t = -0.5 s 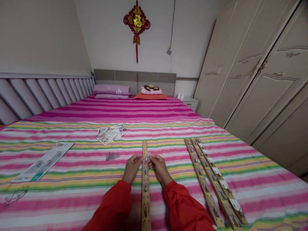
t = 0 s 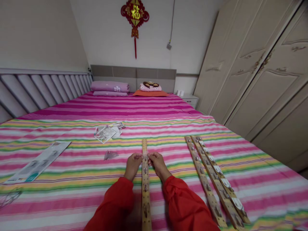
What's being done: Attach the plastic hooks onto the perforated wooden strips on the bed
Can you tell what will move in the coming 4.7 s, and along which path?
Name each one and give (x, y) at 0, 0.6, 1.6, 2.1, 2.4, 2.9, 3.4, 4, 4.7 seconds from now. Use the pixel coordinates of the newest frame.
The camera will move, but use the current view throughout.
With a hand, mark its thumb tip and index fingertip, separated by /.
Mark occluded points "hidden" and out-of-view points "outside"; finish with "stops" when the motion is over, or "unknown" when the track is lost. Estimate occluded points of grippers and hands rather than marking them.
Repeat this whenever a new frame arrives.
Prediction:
clear plastic hook: hidden hidden hidden hidden hidden (105, 156) (120, 151) (138, 146) (147, 146)
left hand: (145, 156)/(143, 156) (144, 157)/(142, 156) (144, 159)/(145, 154) (142, 160)/(142, 154) (115, 159)/(115, 156) (103, 159)/(102, 160) (119, 156)/(117, 156) (138, 152)/(135, 150) (144, 148)/(143, 147)
right hand: (148, 154)/(149, 157) (147, 154)/(150, 157) (146, 152)/(150, 158) (151, 156)/(151, 160) (152, 157)/(152, 160) (152, 156)/(151, 158) (152, 156)/(151, 158) (154, 155)/(152, 157) (148, 148)/(148, 149)

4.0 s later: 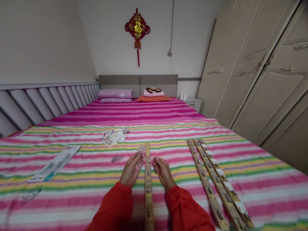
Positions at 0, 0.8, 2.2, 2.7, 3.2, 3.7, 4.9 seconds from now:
clear plastic hook: (141, 150) (150, 150) (148, 154) (148, 154) (148, 154) (148, 152) (148, 152)
left hand: (141, 155)/(139, 153) (146, 151)/(146, 150) (147, 152)/(146, 152) (147, 153)/(146, 150) (148, 153)/(149, 149) (130, 161)/(132, 155) (144, 152)/(143, 152)
right hand: (156, 158)/(154, 160) (151, 151)/(151, 152) (150, 151)/(150, 151) (150, 152)/(149, 149) (149, 152)/(146, 149) (152, 153)/(152, 150) (156, 151)/(153, 151)

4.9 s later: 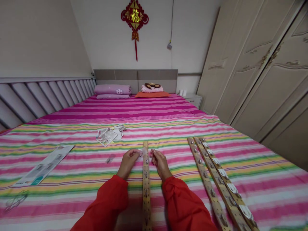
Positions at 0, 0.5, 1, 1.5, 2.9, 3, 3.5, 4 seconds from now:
clear plastic hook: (142, 152) (147, 151) (148, 150) (147, 143) (145, 143) stops
left hand: (141, 152)/(141, 153) (144, 152)/(146, 151) (147, 149)/(147, 148) (144, 143)/(144, 142) (146, 143)/(145, 146) (146, 143)/(145, 146) (144, 145)/(143, 148) (144, 146)/(141, 150)
right hand: (154, 151)/(151, 151) (154, 151)/(152, 150) (150, 151)/(149, 149) (150, 144)/(150, 144) (148, 144)/(149, 144) stops

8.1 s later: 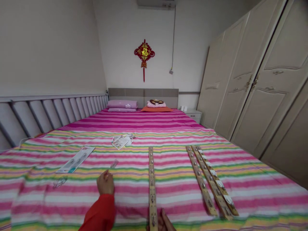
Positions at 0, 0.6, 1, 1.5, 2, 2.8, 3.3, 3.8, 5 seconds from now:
perforated wooden strip: (152, 182) (152, 184) (153, 184) (153, 184) (153, 184) (153, 182) (137, 160) (129, 153) (128, 154)
right hand: (160, 206)/(149, 216) (160, 209)/(150, 218) (180, 224)/(176, 204) (195, 201)/(220, 181) (176, 203)/(181, 186) (159, 202)/(147, 210) (142, 183)/(131, 187) (131, 170)/(124, 174) (132, 167)/(130, 176)

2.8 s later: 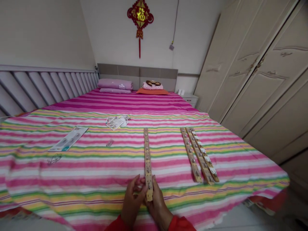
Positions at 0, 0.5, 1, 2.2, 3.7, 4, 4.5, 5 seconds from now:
perforated wooden strip: (148, 158) (132, 140) (123, 133) (123, 134) hidden hidden hidden hidden
left hand: (145, 185)/(140, 176) (134, 159)/(131, 153) unknown
right hand: (153, 175)/(141, 181) (138, 159)/(127, 163) (127, 148)/(120, 153) (127, 146)/(126, 154) unknown

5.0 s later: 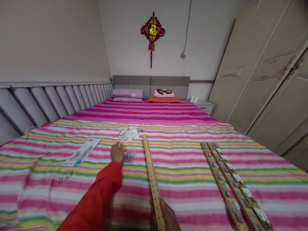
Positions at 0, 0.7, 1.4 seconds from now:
left hand: (121, 143)/(123, 143) (148, 168)/(146, 159) (147, 170)/(145, 160)

